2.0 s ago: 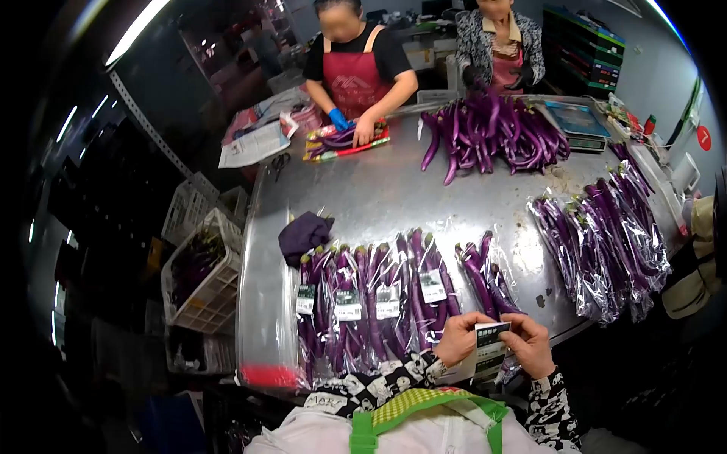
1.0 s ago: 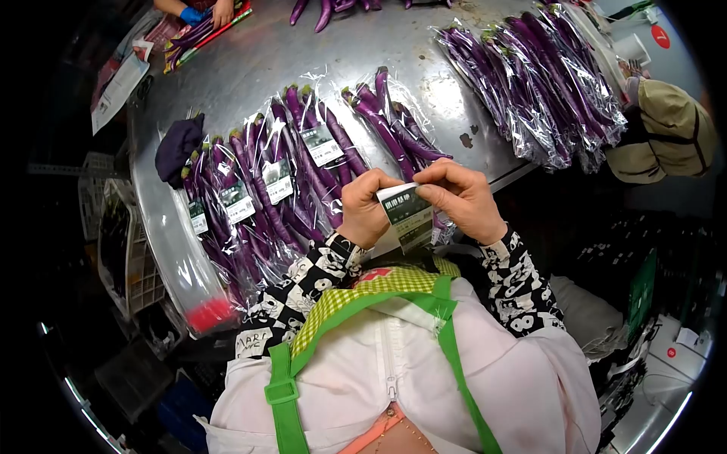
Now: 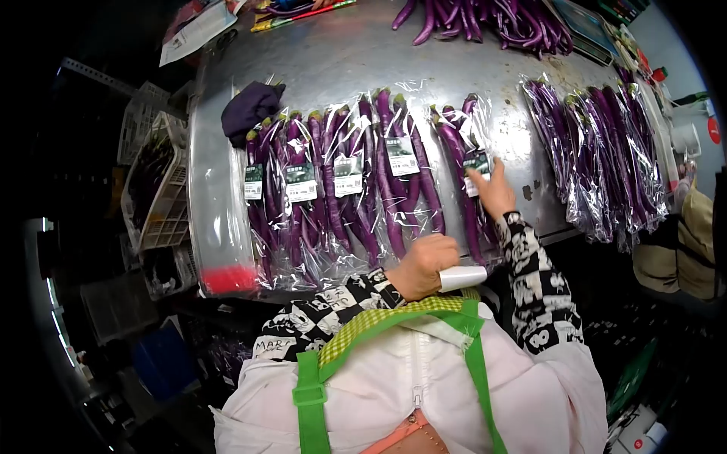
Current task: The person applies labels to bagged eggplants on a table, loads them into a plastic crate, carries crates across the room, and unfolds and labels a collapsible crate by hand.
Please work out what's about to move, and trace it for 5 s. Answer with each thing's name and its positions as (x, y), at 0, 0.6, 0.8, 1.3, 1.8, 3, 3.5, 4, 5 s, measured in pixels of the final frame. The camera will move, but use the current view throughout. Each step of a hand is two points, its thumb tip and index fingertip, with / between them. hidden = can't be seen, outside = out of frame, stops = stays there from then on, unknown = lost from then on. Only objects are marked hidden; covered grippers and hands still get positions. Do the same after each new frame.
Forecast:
strip of labels: (460, 278) (495, 268) (511, 251) (505, 260) (498, 245) (505, 244) (559, 270) (562, 233) (464, 216)
bag of eggplants: (471, 176) (445, 150) (445, 150) (445, 150) (445, 150) (445, 150) (445, 150) (445, 150) hidden
bag of eggplants: hidden hidden (627, 153) (603, 137) (509, 160) (503, 156) (479, 136) (476, 143) (476, 143)
bag of eggplants: hidden hidden hidden hidden hidden hidden hidden (601, 148) (433, 132)
green and white label: (476, 173) (444, 151) (444, 151) (444, 151) (444, 151) (444, 151) (444, 151) (444, 151) hidden
green and white label: hidden hidden hidden hidden (501, 239) (508, 160) (481, 142) stops
left hand: (461, 273)/(448, 268) (506, 261)/(500, 256) (513, 226)/(516, 217) (513, 262)/(506, 253) (507, 232)/(512, 223) (484, 238)/(489, 233) (569, 273)/(571, 259) (562, 233)/(560, 224) (446, 183)/(443, 177)
right hand: (469, 171)/(498, 160) (487, 148)/(520, 124) (623, 166)/(650, 161) (606, 162)/(621, 167) (528, 203)/(536, 191) (505, 155)/(529, 132) (473, 157)/(488, 137) (608, 148)/(611, 150) (583, 140)/(605, 142)

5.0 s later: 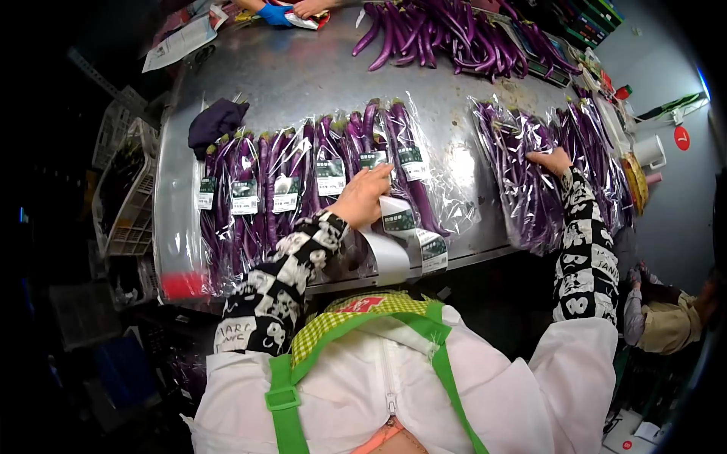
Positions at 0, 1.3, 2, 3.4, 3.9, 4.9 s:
strip of labels: (403, 233) (374, 242) (376, 249) (487, 260) (480, 321) (390, 296)
bag of eggplants: (375, 153) (382, 168) stops
bag of eggplants: (525, 182) (479, 176) (479, 176) (479, 176) (479, 176) (483, 170)
green and white label: hidden (380, 226) (387, 240) (388, 169) stops
left hand: (385, 201)/(383, 196) (382, 223)/(379, 221) (388, 236)/(381, 233) (394, 278)/(402, 270) (478, 280)/(486, 271) (390, 307)/(407, 273)
right hand: (529, 156)/(554, 157) (385, 228)/(382, 207) (399, 229)/(401, 221) (515, 274)/(516, 254) (490, 354)/(492, 317) (479, 184)/(484, 181)

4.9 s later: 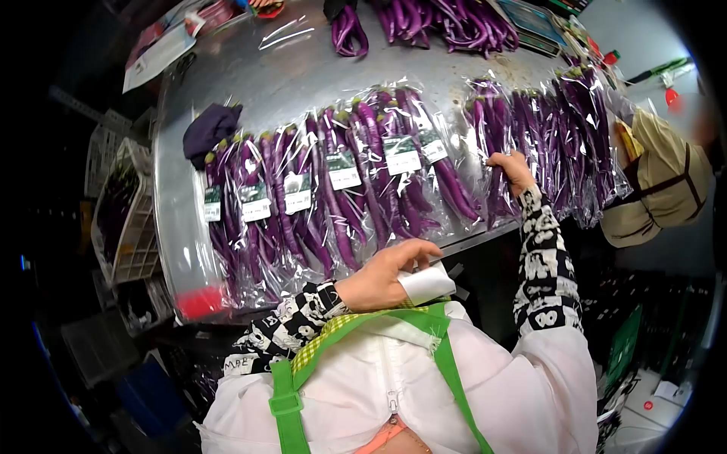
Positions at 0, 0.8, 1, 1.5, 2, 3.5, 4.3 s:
strip of labels: (427, 284) (345, 291) (329, 261) (326, 269) (331, 288) (437, 288) (391, 253)
bag of eggplants: (494, 148) (334, 175) (316, 176) stops
bag of eggplants: hidden hidden hidden hidden hidden (547, 147) (394, 144)
green and white label: hidden hidden (322, 243) (320, 254) (317, 181) stops
left hand: (429, 294)/(442, 259) (349, 287)/(348, 277) (314, 242)/(318, 242) (321, 244)/(318, 237) (313, 288)/(307, 279) (445, 288)/(444, 279) (398, 236)/(399, 224)
right hand: (491, 161)/(494, 157) (333, 191)/(351, 190) (336, 187)/(352, 177) (320, 246)/(318, 234) (317, 156)/(316, 155) (560, 145)/(558, 137) (416, 225)/(429, 193)

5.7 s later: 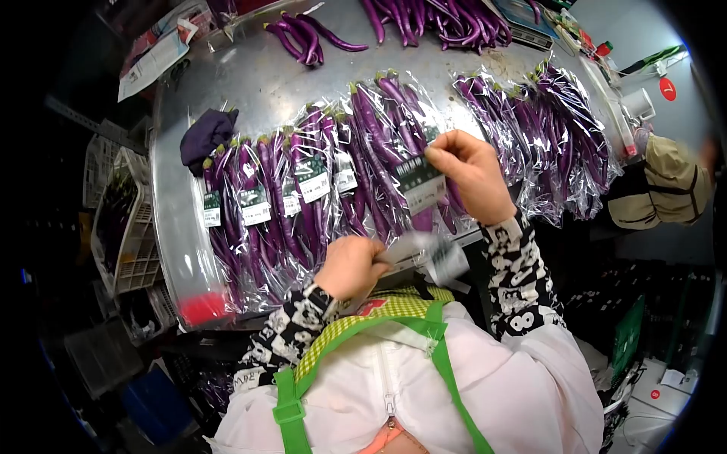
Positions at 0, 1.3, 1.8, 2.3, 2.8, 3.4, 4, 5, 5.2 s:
strip of labels: (426, 254) (540, 189) (489, 190) (493, 218) hidden hidden hidden hidden hidden
bag of eggplants: (392, 148) (392, 148) (392, 148) (392, 148) (396, 158) (362, 175) (366, 183) (335, 170) (234, 247)
bag of eggplants: hidden (524, 132) (522, 143) (497, 130) (498, 137) (498, 137) (498, 137) hidden hidden
green and white label: (421, 184) (387, 161) (387, 161) (387, 161) (391, 165) (363, 222) (369, 234) (383, 213) (299, 280)
left hand: (386, 264)/(378, 260) (510, 159)/(507, 154) (465, 156)/(458, 154) (476, 158)/(470, 149) (393, 142)/(362, 146) (348, 190)/(367, 177) (344, 200)/(373, 173) (354, 196)/(343, 162) (251, 286)/(244, 249)
right hand: (431, 154)/(428, 152) (568, 202)/(575, 194) (529, 145)/(544, 127) (486, 163)/(498, 144) (405, 134)/(422, 142) (439, 136)/(450, 136) (426, 154)/(436, 152) (406, 127)/(416, 130) (416, 111)/(425, 116)

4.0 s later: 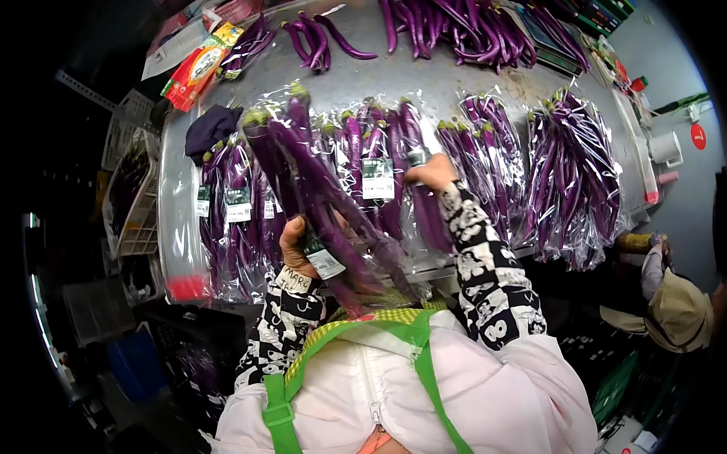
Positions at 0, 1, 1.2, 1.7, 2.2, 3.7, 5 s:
bag of eggplants: (420, 173) hidden hidden (175, 297) (206, 390) (205, 369) hidden
bag of eggplants: (321, 210) (291, 193) (199, 249) (160, 385) (182, 398) (193, 370) (202, 366)
green and white label: (321, 258) (330, 243) (247, 289) (176, 405) (188, 412) (196, 387) hidden
left hand: (287, 228)/(324, 203) (286, 231)/(292, 190) (199, 290)/(200, 257) (158, 396)/(153, 383) (173, 404)/(176, 391) (186, 387)/(186, 378) (198, 374)/(188, 373)
right hand: (410, 178)/(425, 176) (399, 145)/(411, 148) (409, 130)/(421, 136) (163, 272)/(166, 253) (207, 377)/(209, 380) (220, 390)/(213, 382) (307, 167)/(332, 157)

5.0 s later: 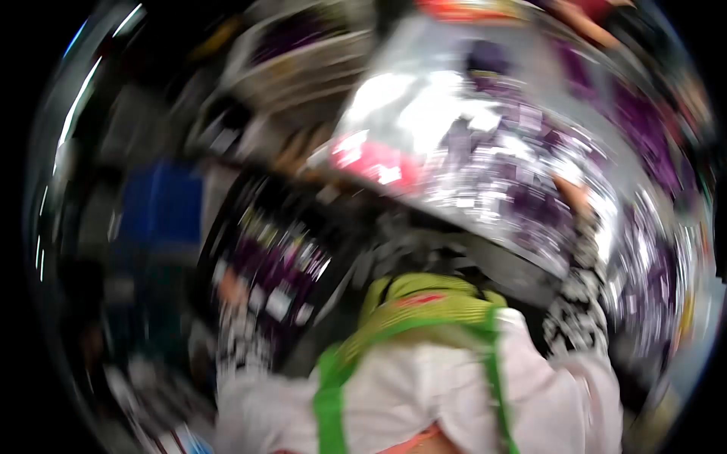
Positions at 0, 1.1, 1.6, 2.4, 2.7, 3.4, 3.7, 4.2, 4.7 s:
bag of eggplants: hidden hidden (587, 202) (593, 207) (591, 202) (540, 180) (510, 174) (396, 180) (241, 266)
bag of eggplants: hidden hidden (557, 180) (522, 193) (528, 198) (541, 201) (478, 199) (363, 229) (224, 300)
bag of eggplants: (259, 267) (240, 268) (259, 257) hidden hidden hidden hidden hidden hidden
bag of eggplants: hidden hidden hidden (575, 183) (575, 183) (575, 183) (577, 180) (580, 176) (412, 182)
green and white label: hidden hidden hidden (599, 194) (600, 188) (558, 183) (498, 178) (389, 174) (239, 276)
green and white label: hidden hidden (571, 158) (520, 210) (522, 215) (541, 231) (471, 234) (371, 236) (224, 301)
left hand: (249, 272)/(237, 265) (262, 282)/(249, 275) (239, 255)/(218, 256) (514, 181)/(524, 176) (507, 165)/(537, 180) (540, 183)/(547, 156) (472, 193)/(476, 172) (325, 226)/(332, 212) (205, 278)/(214, 279)
right hand: (544, 178)/(554, 182) (564, 170)/(569, 175) (559, 171)/(557, 171) (599, 186)/(615, 200) (594, 195)/(594, 207) (570, 215)/(560, 187) (571, 169)/(576, 162) (592, 161)/(589, 163) (449, 194)/(440, 184)

